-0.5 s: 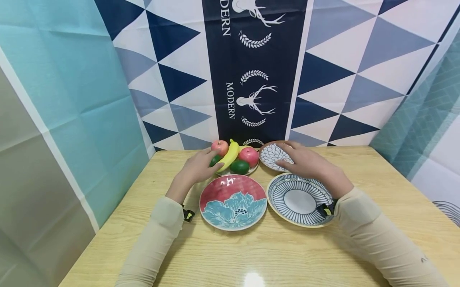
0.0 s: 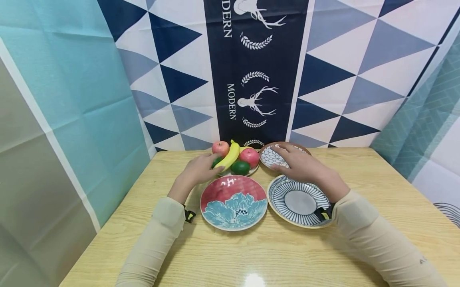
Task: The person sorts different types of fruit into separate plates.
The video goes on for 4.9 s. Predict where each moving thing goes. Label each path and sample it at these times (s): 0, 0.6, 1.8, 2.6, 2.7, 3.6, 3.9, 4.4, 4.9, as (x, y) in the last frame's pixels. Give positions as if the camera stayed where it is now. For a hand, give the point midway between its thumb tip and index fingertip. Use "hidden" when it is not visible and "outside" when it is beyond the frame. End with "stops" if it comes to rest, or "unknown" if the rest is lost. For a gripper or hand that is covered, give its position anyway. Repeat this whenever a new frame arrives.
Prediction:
left hand: (231, 162) (227, 174) (225, 185) stops
right hand: (279, 158) (273, 162) (270, 165) (255, 164) (253, 164) (230, 165) stops

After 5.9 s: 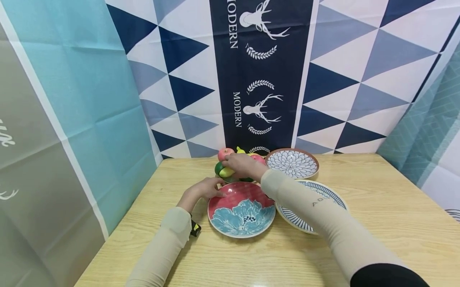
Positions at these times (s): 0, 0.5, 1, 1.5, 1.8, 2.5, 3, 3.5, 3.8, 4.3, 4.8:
yellow banana: (234, 166) (233, 163) (230, 173) (234, 189) (239, 200) (249, 209) (250, 212) (251, 214) (251, 214) (251, 214) (253, 211)
right hand: (235, 173) (235, 170) (234, 182) (236, 199) (242, 209) (252, 218) (254, 220) (254, 222) (254, 224) (253, 223) (250, 216)

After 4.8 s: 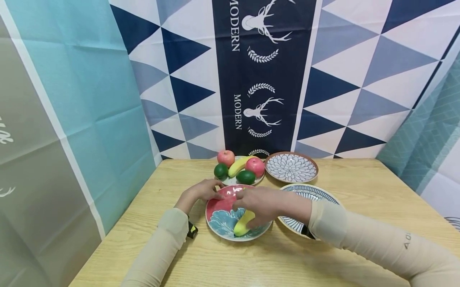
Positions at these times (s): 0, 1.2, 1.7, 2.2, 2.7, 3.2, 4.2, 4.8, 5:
right hand: (248, 219) (245, 159) (247, 161) (245, 162) (246, 165) (246, 167) (245, 164) (245, 163) (245, 160)

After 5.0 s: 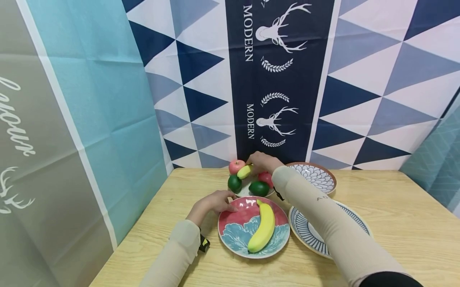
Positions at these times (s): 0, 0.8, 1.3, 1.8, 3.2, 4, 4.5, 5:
yellow banana: (249, 168) (246, 165) (245, 166) (243, 175) (242, 221) stops
right hand: (258, 171) (254, 170) (252, 170) (252, 179) (252, 219) (249, 222) (249, 210) (261, 193)

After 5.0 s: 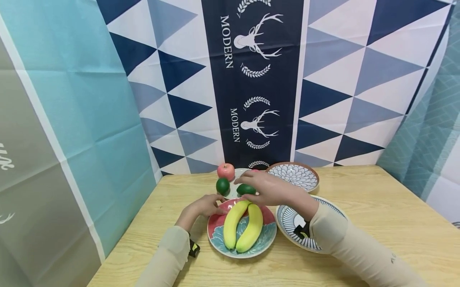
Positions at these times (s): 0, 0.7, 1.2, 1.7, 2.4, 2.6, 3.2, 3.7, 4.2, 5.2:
right hand: (247, 193) (262, 179) (280, 175) (300, 175) (320, 190) (324, 195) (329, 204) stops

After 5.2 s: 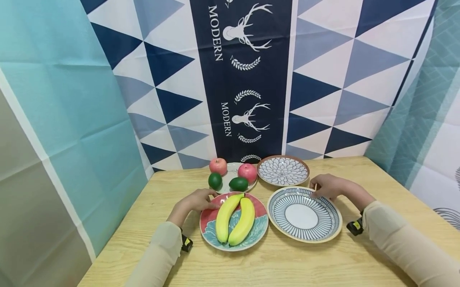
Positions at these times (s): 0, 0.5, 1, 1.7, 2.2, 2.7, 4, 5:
pale red apple: (218, 167) (218, 167) (218, 167) (218, 167) (218, 167) (221, 166) (222, 163) (231, 158)
left hand: (227, 205) (227, 204) (217, 188) (224, 161) (230, 160) (234, 164) (234, 169) (244, 162)

